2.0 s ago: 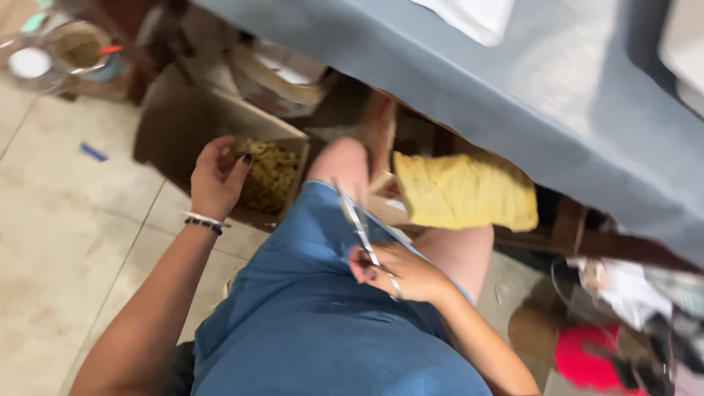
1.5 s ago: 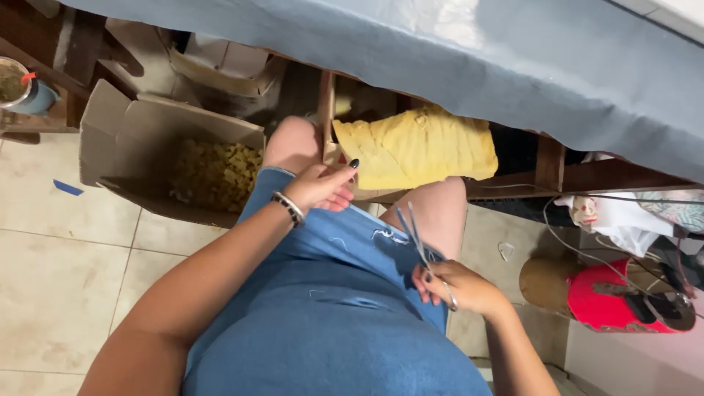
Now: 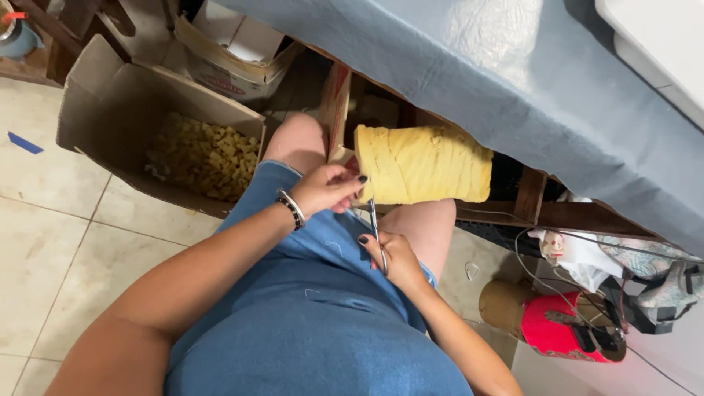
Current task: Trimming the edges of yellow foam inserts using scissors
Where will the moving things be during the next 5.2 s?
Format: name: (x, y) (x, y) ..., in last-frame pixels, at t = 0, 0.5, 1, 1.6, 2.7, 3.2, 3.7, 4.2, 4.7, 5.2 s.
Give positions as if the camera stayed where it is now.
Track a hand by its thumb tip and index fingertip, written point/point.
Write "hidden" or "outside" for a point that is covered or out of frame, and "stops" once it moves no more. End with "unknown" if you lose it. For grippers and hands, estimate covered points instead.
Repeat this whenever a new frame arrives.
metal scissors: (375, 228) (371, 228) (368, 205) (365, 207) (359, 191) (350, 183) (284, 124) (212, 156) (209, 175) (215, 182)
yellow foam strip: hidden hidden hidden hidden (347, 179) (323, 186) (217, 142) (130, 123) (133, 114) (131, 126)
left hand: (362, 184)/(355, 183) (358, 167)/(356, 171) (356, 172)/(356, 173) (347, 170)/(345, 168) (349, 159)/(344, 149) (334, 158)/(334, 143) (213, 121)/(181, 78) (150, 146)/(144, 133) (155, 145)/(146, 131) (122, 128)/(104, 114)
right hand: (362, 237)/(373, 262) (358, 238)/(369, 262) (361, 211)/(362, 236) (355, 220)/(366, 243) (350, 200)/(358, 231) (345, 196)/(340, 222) (262, 170)/(262, 159) (208, 192)/(213, 192) (209, 211)/(219, 209) (219, 214)/(236, 219)

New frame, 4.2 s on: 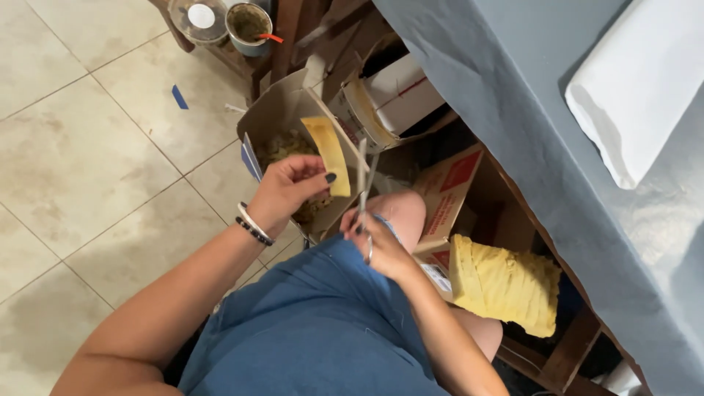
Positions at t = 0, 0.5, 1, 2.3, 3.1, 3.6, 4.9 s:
metal scissors: (363, 202) (349, 214) (348, 220) (352, 222) (349, 229) (347, 223) (340, 229)
yellow foam strip: (329, 154) (334, 150) (333, 159) (345, 193) (316, 173) (325, 185) (311, 179)
left hand: (333, 176)/(330, 164) (337, 178)/(331, 163) (330, 158)/(319, 141) (346, 185)/(364, 173) (317, 168)/(323, 171) (324, 200)/(324, 183) (307, 189)/(307, 175)
right hand: (349, 229)/(342, 226) (337, 242)/(338, 242) (338, 246)/(346, 256) (338, 240)/(339, 255) (348, 259)/(346, 275) (334, 242)/(336, 243) (330, 243)/(329, 255)

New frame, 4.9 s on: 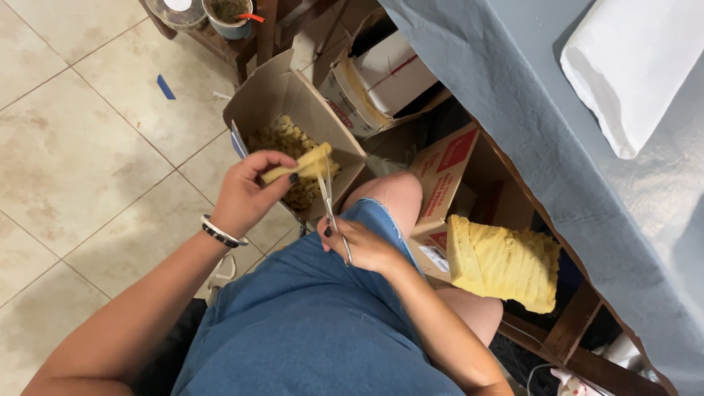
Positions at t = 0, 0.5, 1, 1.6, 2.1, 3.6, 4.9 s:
metal scissors: (331, 216) (333, 204) (331, 205) (325, 206) (307, 199) (305, 189) (302, 193)
yellow foam strip: (297, 166) (294, 167) (281, 164) (290, 172) (271, 159) (291, 159) (296, 159)
left hand: (294, 177)/(293, 162) (290, 180)/(289, 163) (275, 174)/(274, 156) (290, 181)/(290, 166) (274, 165)/(267, 149) (289, 164)/(286, 153) (290, 161)/(286, 154)
right hand: (322, 231)/(322, 243) (323, 219)/(336, 243) (323, 223)/(331, 243) (317, 221)/(330, 246) (298, 216)/(308, 239) (295, 199)/(303, 222) (293, 211)/(300, 224)

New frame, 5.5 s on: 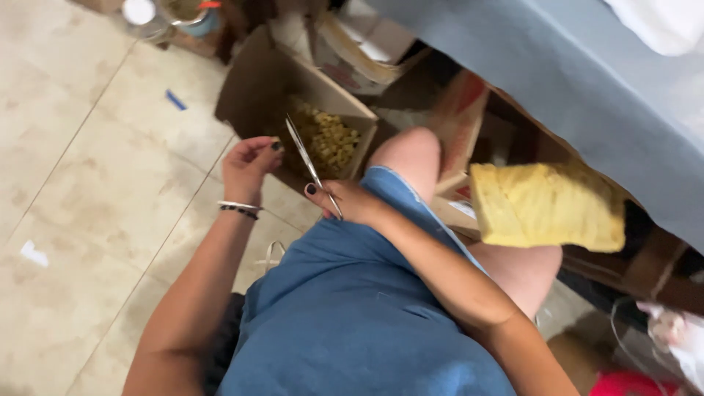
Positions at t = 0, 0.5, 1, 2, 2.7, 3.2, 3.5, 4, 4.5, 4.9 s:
metal scissors: (312, 171) (546, 320) (504, 296) (485, 273) (483, 257) (477, 251) (477, 249) (481, 246) (471, 230) (465, 234)
left hand: (276, 147)/(270, 141) (429, 206)/(426, 204) (480, 235)/(469, 227) (477, 231)/(467, 233) (478, 218)/(467, 217) (477, 204)/(466, 203) (469, 203)/(464, 201) (472, 204)/(465, 203) (471, 204)/(463, 197) (467, 206)/(461, 194)
right hand: (307, 194)/(325, 212) (553, 361)/(522, 352) (499, 314)/(492, 330) (470, 283)/(478, 310) (473, 266)/(471, 284) (464, 264)/(471, 289) (464, 262)/(469, 288) (467, 255)/(462, 278) (461, 244)/(461, 267) (456, 244)/(452, 265)

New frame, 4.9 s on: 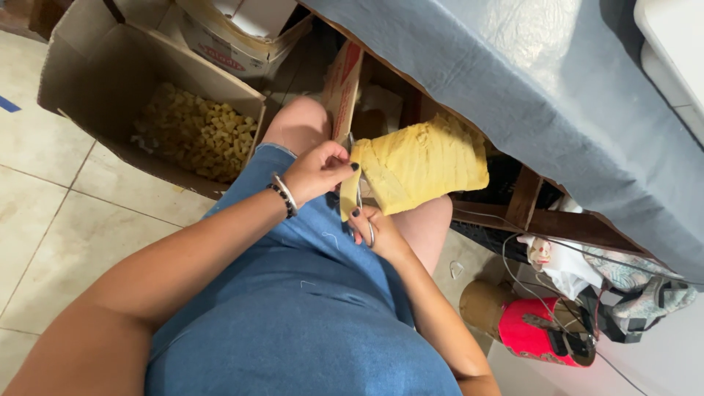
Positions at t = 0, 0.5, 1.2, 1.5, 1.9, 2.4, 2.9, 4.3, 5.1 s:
metal scissors: (359, 198) (290, 186) (268, 182) (268, 184) (261, 184) (255, 170) (248, 166) (234, 186) (215, 181)
yellow foam strip: (349, 189) (226, 104) (207, 111) (206, 115) (218, 131) (216, 138) (225, 150) (165, 137) (123, 148)
left hand: (353, 169)/(347, 159) (203, 90)/(200, 85) (183, 93)/(181, 86) (176, 94)/(181, 89) (203, 118)/(204, 112) (199, 116)/(205, 112) (209, 136)/(210, 128) (176, 153)/(161, 127) (134, 152)/(121, 132)
right hand: (352, 209)/(352, 231) (279, 219)/(282, 207) (256, 216)/(268, 215) (258, 216)/(272, 221) (249, 219)/(260, 208) (247, 210)/(262, 217) (237, 202)/(260, 212) (229, 223)/(240, 214) (210, 200)/(233, 218)

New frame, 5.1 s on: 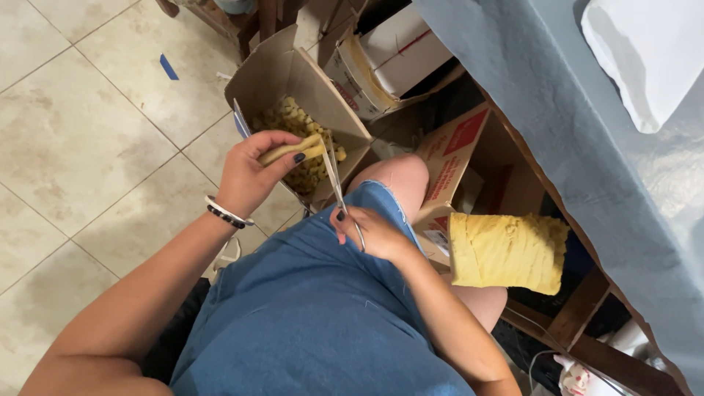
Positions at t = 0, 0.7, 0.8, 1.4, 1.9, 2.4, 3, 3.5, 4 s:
metal scissors: (340, 199) (338, 195) (339, 193) (339, 204) (336, 198) (331, 205) (331, 198) (331, 205) (325, 201)
yellow foam strip: (294, 151) (306, 161) (303, 162) (319, 165) (314, 165) (314, 152) (312, 161) (327, 154) (316, 169)
left hand: (300, 157)/(298, 139) (311, 166)/(309, 150) (309, 165)/(308, 149) (325, 168)/(323, 154) (304, 171)/(302, 153) (309, 157)/(301, 140) (301, 163)/(299, 146) (321, 160)/(318, 148) (308, 171)/(307, 158)
right hand: (333, 213)/(338, 234) (330, 213)/(342, 236) (331, 214)/(343, 236) (328, 222)/(334, 234) (326, 213)/(338, 239) (323, 219)/(328, 239) (323, 215)/(336, 238) (323, 218)/(325, 240) (318, 216)/(330, 241)

